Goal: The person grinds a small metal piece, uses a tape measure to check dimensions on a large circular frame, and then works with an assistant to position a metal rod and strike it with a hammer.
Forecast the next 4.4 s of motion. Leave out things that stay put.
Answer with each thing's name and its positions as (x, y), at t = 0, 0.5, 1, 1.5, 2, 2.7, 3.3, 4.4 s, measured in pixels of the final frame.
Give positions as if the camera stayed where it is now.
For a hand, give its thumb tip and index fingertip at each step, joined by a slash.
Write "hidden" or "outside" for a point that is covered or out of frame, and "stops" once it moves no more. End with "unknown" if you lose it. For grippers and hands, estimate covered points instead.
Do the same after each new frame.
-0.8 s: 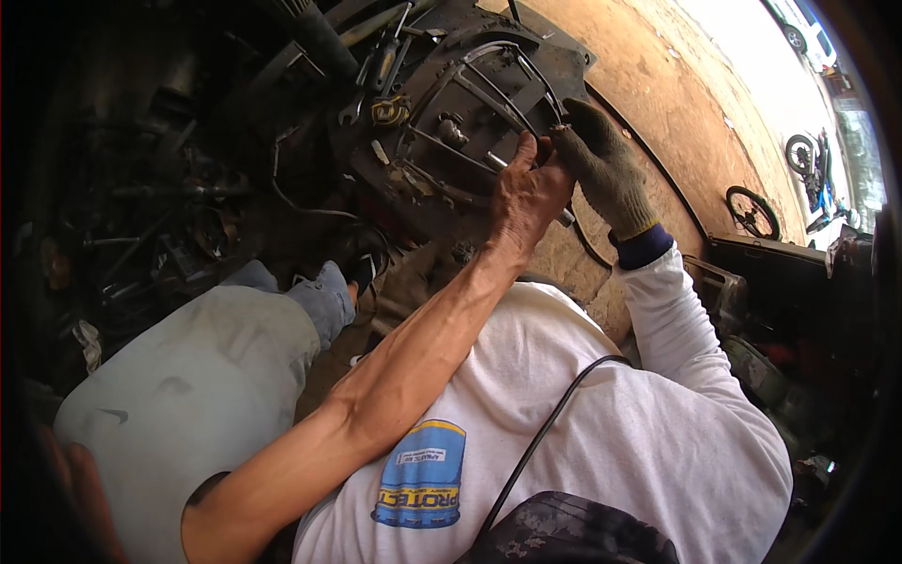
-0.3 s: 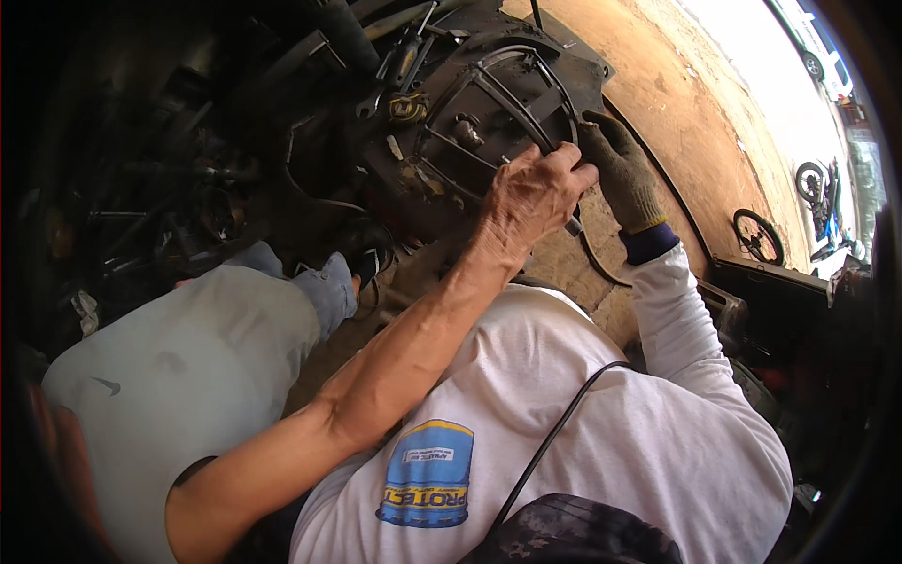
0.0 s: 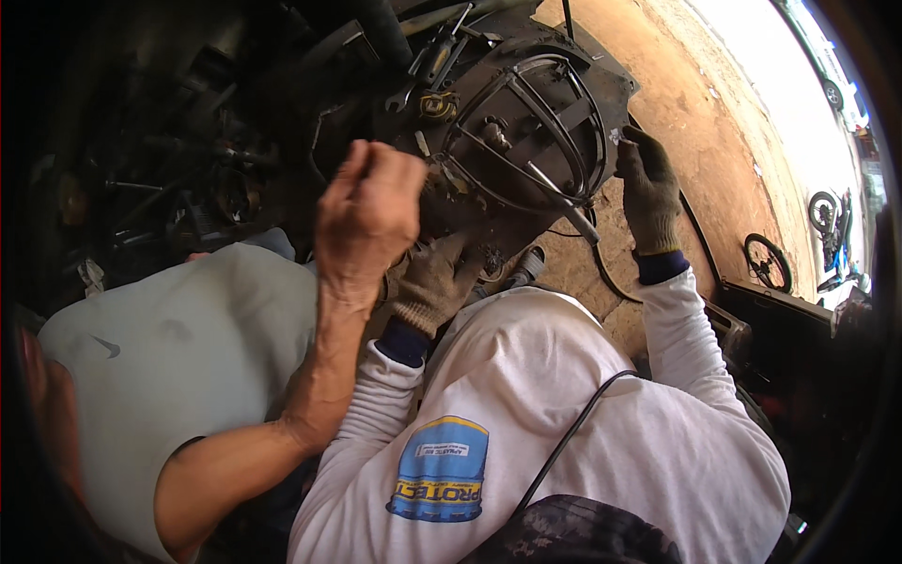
metal-handled hammer: (543, 180) (543, 180) (543, 180) (543, 180) (547, 185) (534, 189) (605, 287) (596, 88)
left hand: (479, 233)/(479, 214) (445, 149)/(434, 126) (456, 141)/(448, 123) (444, 140)/(443, 123) (445, 138)/(444, 121) (453, 131)/(447, 126) (449, 138)/(446, 125) (442, 139)/(437, 132)
right hand: (623, 148)/(612, 140) (493, 228)/(483, 231) (599, 191)/(600, 176) (590, 185)/(583, 177) (571, 233)/(585, 216) (558, 243)/(569, 240) (633, 332)/(636, 322) (605, 139)/(620, 115)

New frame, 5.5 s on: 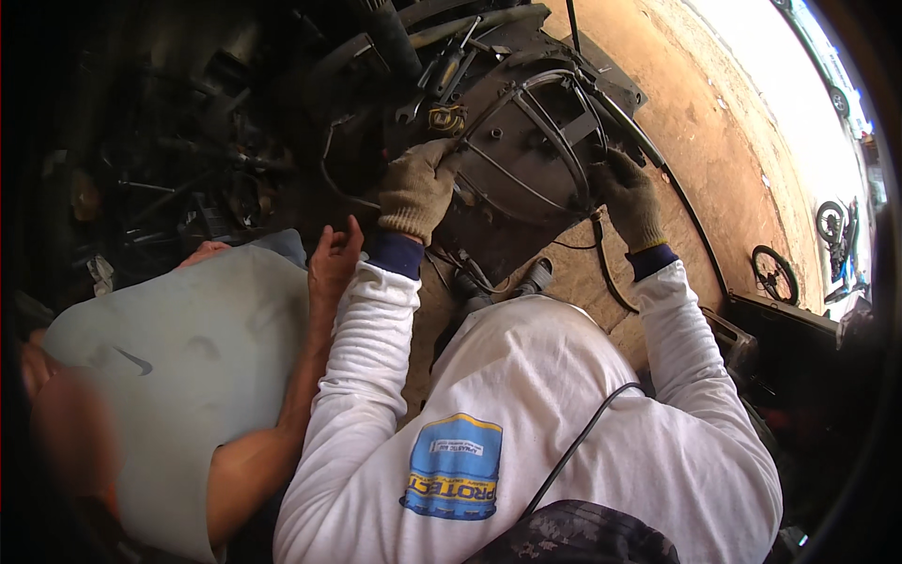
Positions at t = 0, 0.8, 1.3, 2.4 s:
left hand: (455, 157)/(451, 142) (451, 154)/(448, 141) (450, 155)/(448, 142) (486, 218)/(480, 198)
right hand: (595, 167)/(591, 154) (611, 209)/(605, 206) (585, 216)/(583, 216) (586, 109)/(575, 101)

